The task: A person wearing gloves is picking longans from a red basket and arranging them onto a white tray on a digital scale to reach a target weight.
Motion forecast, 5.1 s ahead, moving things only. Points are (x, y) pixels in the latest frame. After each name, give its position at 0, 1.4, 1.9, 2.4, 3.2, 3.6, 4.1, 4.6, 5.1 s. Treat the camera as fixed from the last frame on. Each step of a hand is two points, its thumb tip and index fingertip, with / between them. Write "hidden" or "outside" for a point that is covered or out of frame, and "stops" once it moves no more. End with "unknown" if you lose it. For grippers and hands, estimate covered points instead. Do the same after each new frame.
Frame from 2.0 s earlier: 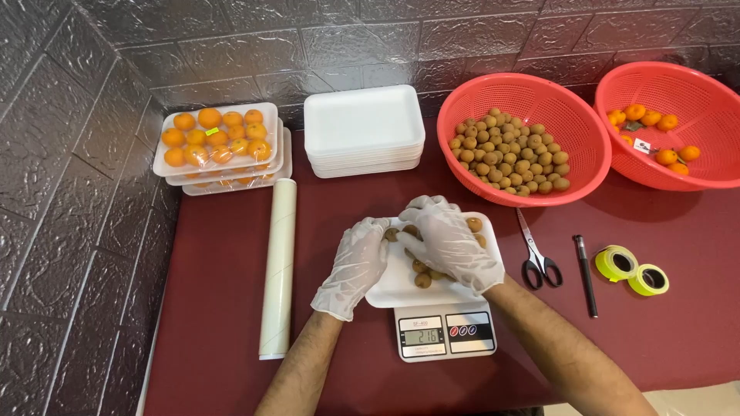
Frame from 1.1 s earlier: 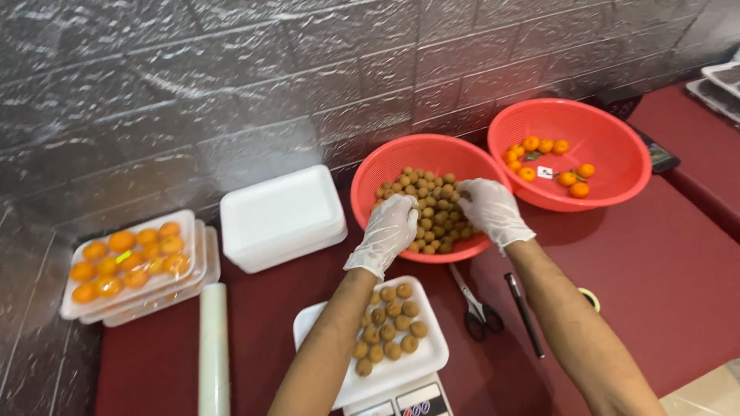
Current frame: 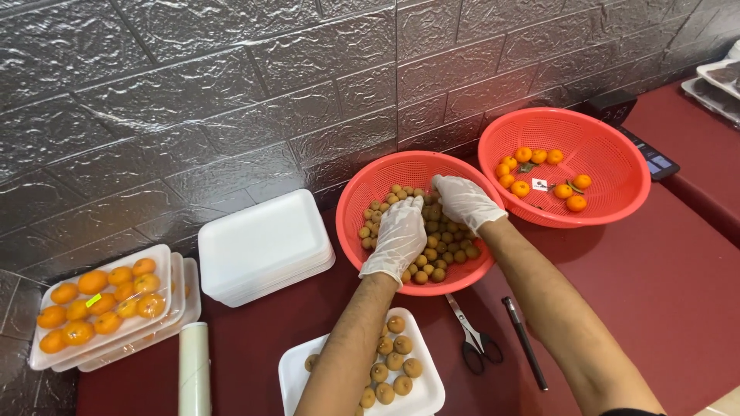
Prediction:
brown longan: hidden (373, 289) (329, 358) (330, 362) (328, 360) (327, 361) (326, 363) (327, 361) (335, 362)
left hand: (415, 220)/(419, 197) (374, 305)/(373, 280) (319, 379)/(318, 358) (319, 382)/(318, 369) (319, 381)/(317, 367) (310, 350)/(313, 337) (312, 364)/(316, 346) (313, 362)/(315, 340) (298, 357)/(302, 334)
right hand: (441, 202)/(438, 194) (372, 315)/(365, 292) (332, 389)/(335, 368) (332, 386)/(336, 371) (331, 385)/(331, 370) (329, 390)/(331, 373) (329, 388)/(332, 377) (328, 387)/(333, 372) (323, 393)/(327, 373)

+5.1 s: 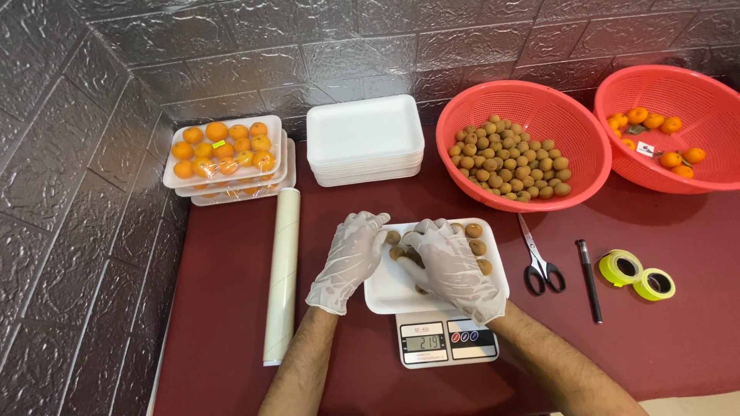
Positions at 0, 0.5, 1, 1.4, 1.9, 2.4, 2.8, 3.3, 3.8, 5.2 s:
brown longan: hidden hidden hidden hidden hidden (535, 141) (543, 144) (481, 194) (403, 263) (403, 275)
left hand: (383, 235)/(388, 220) (441, 181)/(446, 173) (516, 156)/(515, 159) (506, 145)/(504, 145) (507, 159)/(516, 159) (535, 147)/(541, 133) (541, 137)/(537, 144) (476, 187)/(481, 179) (406, 275)/(406, 256) (382, 258)/(384, 251)
right hand: (404, 265)/(409, 252) (524, 174)/(526, 163) (561, 162)/(555, 153) (547, 154)/(541, 148) (532, 164)/(526, 154) (546, 140)/(535, 135) (535, 160)/(543, 136) (478, 206)/(481, 181) (406, 279)/(408, 261) (443, 255)/(444, 249)

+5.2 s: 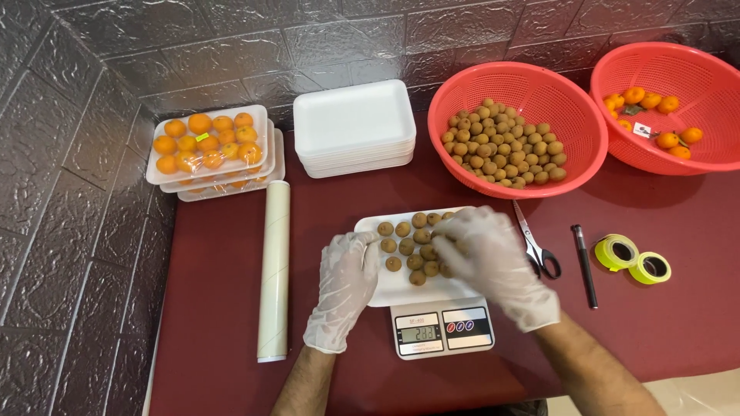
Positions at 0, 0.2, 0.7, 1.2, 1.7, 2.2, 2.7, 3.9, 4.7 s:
brown longan: hidden hidden hidden hidden (480, 123) (420, 229) (398, 276) stops
left hand: (374, 248)/(376, 241) (400, 220)/(400, 216) (460, 136)/(470, 133) (450, 133)/(453, 124) (478, 121)/(477, 118) (420, 239)/(422, 221) (394, 288)/(393, 271) (382, 272)/(382, 261) (465, 121)/(471, 116)
right hand: (435, 243)/(436, 237) (500, 192)/(499, 183) (519, 143)/(517, 136) (457, 141)/(455, 129) (480, 138)/(482, 109) (414, 245)/(415, 223) (399, 290)/(401, 274) (416, 273)/(414, 258) (492, 122)/(485, 116)

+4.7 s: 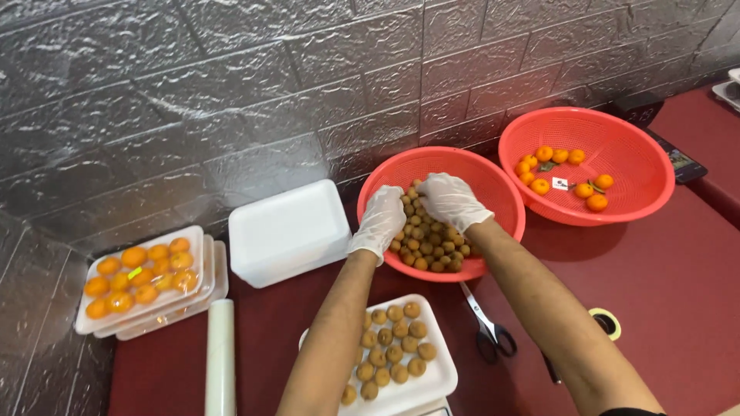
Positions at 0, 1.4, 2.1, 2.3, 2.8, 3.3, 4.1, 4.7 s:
brown longan: hidden (408, 179) (343, 334) (335, 357) (316, 342) stops
left hand: (398, 202)/(404, 196) (405, 182)/(403, 171) (343, 343)/(344, 324) (335, 367)/(334, 349) (312, 355)/(313, 341) (308, 350)/(310, 338) (299, 332)/(304, 323) (384, 232)/(389, 226)
right hand: (423, 200)/(416, 195) (406, 190)/(403, 171) (345, 352)/(346, 328) (338, 380)/(345, 365) (319, 357)/(326, 347) (320, 352)/(322, 339) (366, 308)/(369, 296) (449, 220)/(445, 213)

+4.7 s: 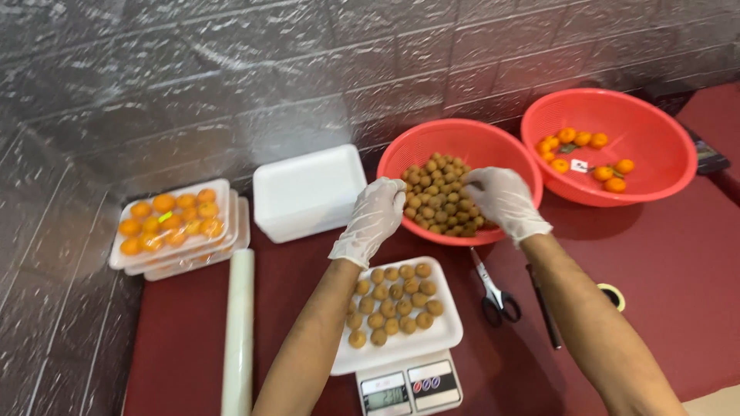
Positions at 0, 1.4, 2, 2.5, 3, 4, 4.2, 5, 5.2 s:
brown longan: hidden (421, 194) (338, 292) (332, 305) stops
left hand: (403, 195)/(407, 190) (416, 203)/(418, 184) (336, 301)/(339, 285) (318, 304)/(324, 290) (325, 296)/(331, 283) (335, 253)/(343, 242) (376, 218)/(382, 212) (402, 165)/(408, 154) (404, 162)/(411, 153)
right hand: (466, 188)/(462, 182) (422, 207)/(424, 185) (343, 307)/(348, 297) (339, 319)/(344, 310) (342, 315)/(344, 304) (432, 223)/(431, 212) (466, 190)/(464, 180) (410, 175)/(410, 173) (421, 156)/(419, 148)

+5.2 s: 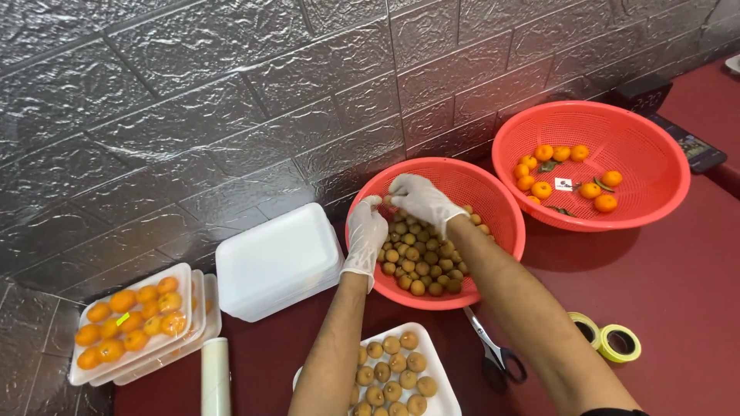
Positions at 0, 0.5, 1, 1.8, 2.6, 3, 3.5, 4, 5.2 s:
brown longan: (386, 200) (393, 202) (377, 289) (314, 415) outside outside outside outside hidden
left hand: (375, 209)/(381, 196) (396, 206)/(390, 187) (378, 289)/(378, 264) outside/(316, 402) outside/(314, 414) outside (309, 358)/(311, 347) (358, 251)/(363, 249) (391, 209)/(392, 197)
right hand: (389, 203)/(386, 193) (402, 215)/(391, 199) (380, 308)/(376, 279) outside/(333, 408) outside outside/(335, 414) (416, 283)/(416, 274) (399, 239)/(395, 232) (389, 223)/(388, 207)

